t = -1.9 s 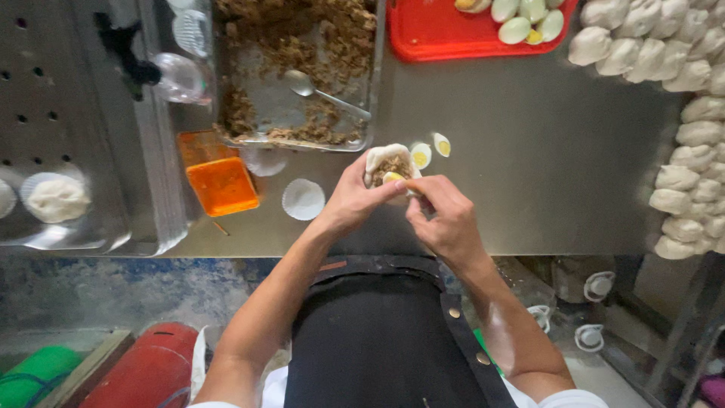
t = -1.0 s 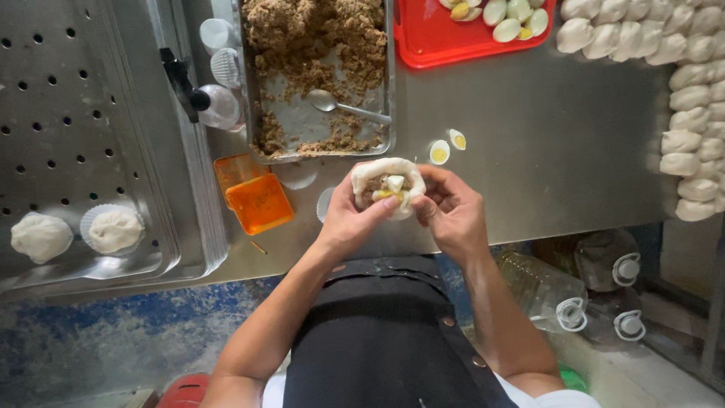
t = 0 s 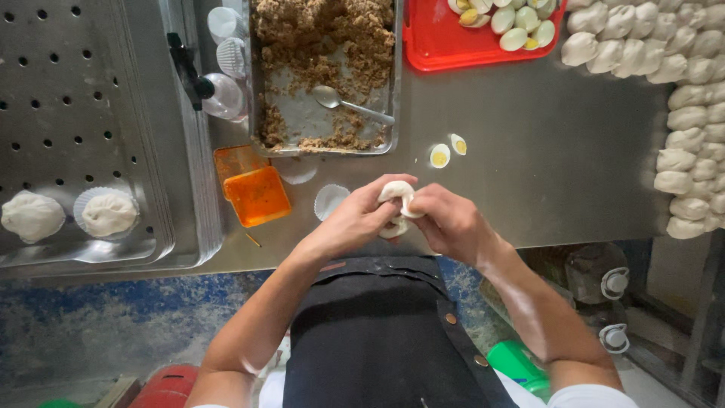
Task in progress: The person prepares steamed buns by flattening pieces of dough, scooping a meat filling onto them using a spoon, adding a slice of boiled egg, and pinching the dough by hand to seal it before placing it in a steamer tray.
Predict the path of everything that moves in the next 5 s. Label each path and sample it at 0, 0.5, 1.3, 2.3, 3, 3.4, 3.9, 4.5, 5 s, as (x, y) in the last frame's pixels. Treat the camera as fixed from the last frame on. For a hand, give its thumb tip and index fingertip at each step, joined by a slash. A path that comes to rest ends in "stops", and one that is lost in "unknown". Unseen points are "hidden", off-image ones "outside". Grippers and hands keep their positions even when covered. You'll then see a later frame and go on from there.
white dough bun: (397, 204) (391, 186) (396, 190) (389, 207) (384, 206) (380, 206) (351, 201) (359, 213) (492, 162)
stack of white paper liners: (331, 203) (331, 203) (331, 203) (331, 203) (331, 203) (331, 203) (331, 203) (331, 203) (458, 220)
white paper liner: hidden hidden hidden hidden hidden hidden hidden (351, 216) (491, 163)
left hand: (400, 202)/(415, 183) (381, 196)/(374, 158) (378, 190)/(388, 171) (389, 221)/(400, 183) (386, 210)/(403, 157) (374, 193)/(375, 142) (286, 181)/(280, 153) (323, 183)/(356, 190) (431, 210)/(436, 202)
right hand: (405, 217)/(410, 206) (406, 205)/(406, 193) (402, 205)/(412, 179) (415, 211)/(416, 193) (395, 214)/(391, 202) (390, 220)/(389, 211) (355, 218)/(351, 185) (364, 227)/(356, 199) (494, 163)/(528, 140)

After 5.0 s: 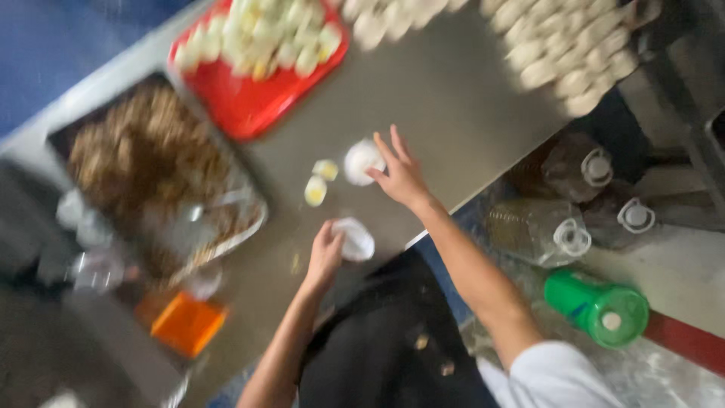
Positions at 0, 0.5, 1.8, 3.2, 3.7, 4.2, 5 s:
white dough bun: hidden (535, 90) (221, 313) (201, 239) (141, 264) (191, 225) (186, 249)
metal spoon: (219, 204) (219, 204) (219, 204) (193, 209) (220, 188) (206, 204) (213, 192)
stack of white paper liners: (353, 239) (357, 215) stops
left hand: (345, 230)/(347, 218) (344, 222)/(317, 196) (174, 339)/(183, 287) (177, 247)/(183, 227) (137, 262)/(137, 244) (159, 233)/(175, 213) (174, 240)/(184, 223)
right hand: (370, 159)/(384, 123) (539, 92)/(550, 84) (204, 301)/(195, 293) (216, 207)/(190, 209) (222, 183)/(213, 182) (226, 203)/(203, 200) (267, 166)/(261, 149)

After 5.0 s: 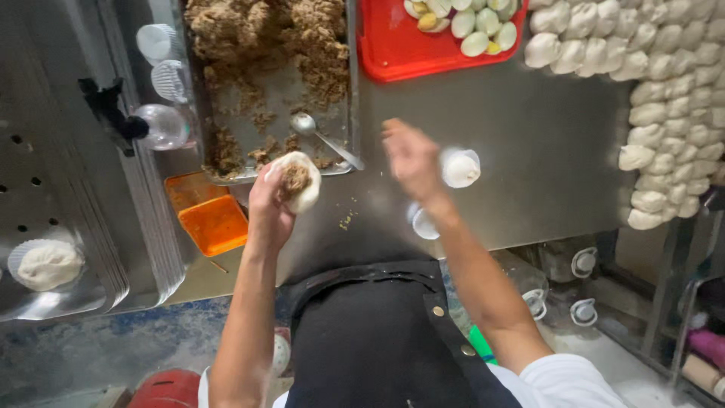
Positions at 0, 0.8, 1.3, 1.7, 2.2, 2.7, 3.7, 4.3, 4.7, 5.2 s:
white dough bun: (296, 182) (374, 191) (375, 192) (382, 203) (363, 189) (378, 206) (365, 209) (358, 181) (359, 177) (340, 214)
boiled egg slice: hidden (388, 176) (381, 188) (379, 196) (365, 193) (372, 207) hidden hidden hidden hidden
left hand: (281, 168)/(290, 155) (375, 182)/(377, 175) (380, 188)/(381, 173) (385, 202)/(386, 179) (368, 199)/(357, 169) (376, 216)/(376, 184) (362, 222)/(350, 146) (352, 187)/(355, 164) (345, 193)/(346, 161) (335, 243)/(328, 188)
right hand: (391, 141)/(391, 123) (394, 180)/(399, 174) (392, 197)/(392, 188) (411, 201)/(408, 189) (384, 211)/(389, 190) (399, 216)/(407, 205) (372, 221)/(361, 200) (359, 200)/(364, 190) (362, 200)/(365, 188) (366, 218)/(355, 199)

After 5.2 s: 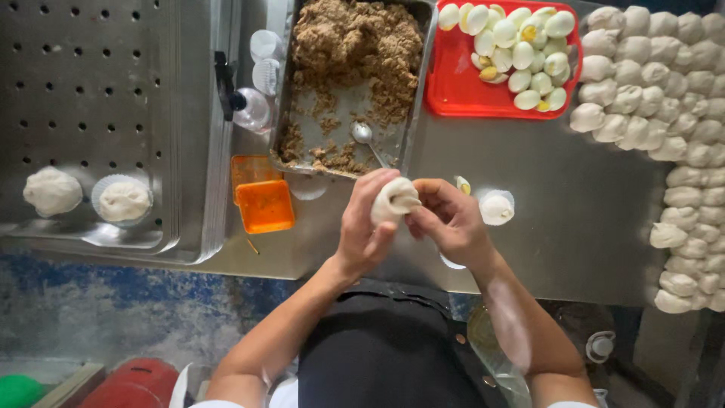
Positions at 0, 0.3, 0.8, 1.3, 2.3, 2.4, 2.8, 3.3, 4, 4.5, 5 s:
white dough bun: (395, 201) (405, 199) (405, 207) (396, 209) (434, 218) (441, 214) (421, 177) (553, 222) stops
white dough bun: (667, 236) (667, 236) (667, 236) (667, 236) (667, 236) (667, 236) (667, 236) (667, 236) (676, 225) (534, 232) (430, 235)
white paper liner: hidden hidden hidden hidden (365, 134) (354, 126) (411, 166) (548, 224) (553, 218) stops
left hand: (391, 219)/(392, 173) (406, 210)/(407, 176) (408, 208)/(414, 194) (405, 215)/(392, 157) (335, 157)/(346, 154) (305, 123)/(337, 128) (361, 186)/(381, 155) (484, 214)/(486, 208) (589, 280)/(584, 287) (504, 177)/(536, 165) (413, 184)/(423, 149)
right hand: (416, 211)/(408, 193) (423, 212)/(433, 179) (416, 219)/(417, 208) (406, 225)/(407, 217) (429, 232)/(444, 202) (436, 227)/(450, 199) (419, 198)/(441, 166) (540, 231)/(588, 223) (669, 228)/(674, 229) (615, 228)/(618, 182) (448, 232)/(452, 187)

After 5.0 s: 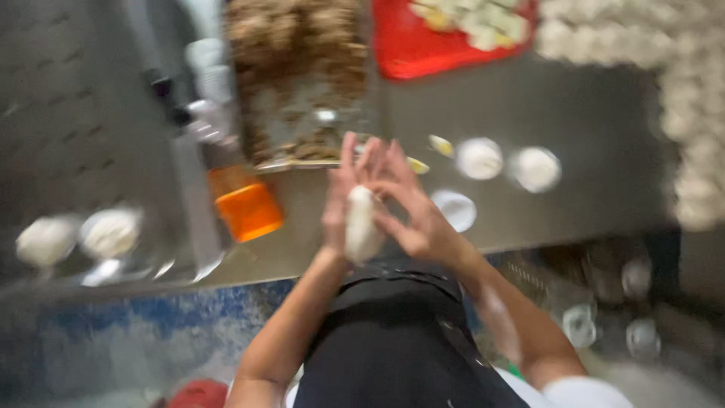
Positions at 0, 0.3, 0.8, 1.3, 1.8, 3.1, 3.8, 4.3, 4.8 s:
white dough bun: (361, 224) (325, 256) (311, 240) (296, 200) (288, 195) (290, 198) (304, 169) (314, 179) (356, 203)
metal spoon: (339, 127) (339, 127) (288, 67) (287, 137) (300, 159) (335, 161) (331, 155) (330, 134) (330, 134)
boiled egg slice: (417, 165) (417, 165) (417, 165) (417, 165) (417, 165) (417, 165) (417, 165) (417, 165) (396, 177)
left hand: (341, 178)/(353, 140) (321, 255)/(331, 246) (306, 236)/(316, 229) (286, 196)/(292, 189) (276, 191)/(285, 184) (279, 193)/(282, 180) (307, 161)/(299, 148) (297, 167)/(308, 154) (354, 196)/(359, 188)
right hand: (383, 217)/(379, 172) (330, 204)/(322, 189) (312, 89)/(306, 77) (317, 152)/(295, 132) (323, 174)/(306, 164) (349, 162)/(341, 158) (350, 181)/(340, 160) (406, 143)/(406, 131) (393, 178)/(394, 167)

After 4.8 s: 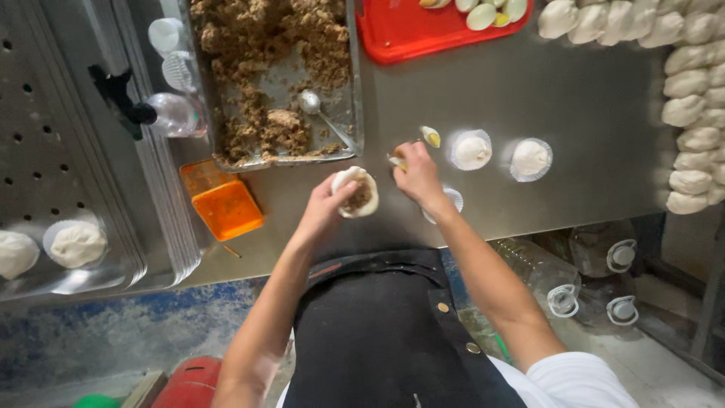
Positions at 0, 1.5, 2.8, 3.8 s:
white dough bun: (356, 192) (333, 201) (343, 212) (333, 198)
boiled egg slice: (398, 163) (344, 202) hidden hidden
left hand: (353, 185)/(359, 176) (340, 216)/(331, 176) (352, 208)/(363, 187) (324, 202)/(337, 173)
right hand: (395, 165)/(396, 153) (360, 213)/(366, 195) (349, 223)/(341, 209) (338, 215)/(339, 194)

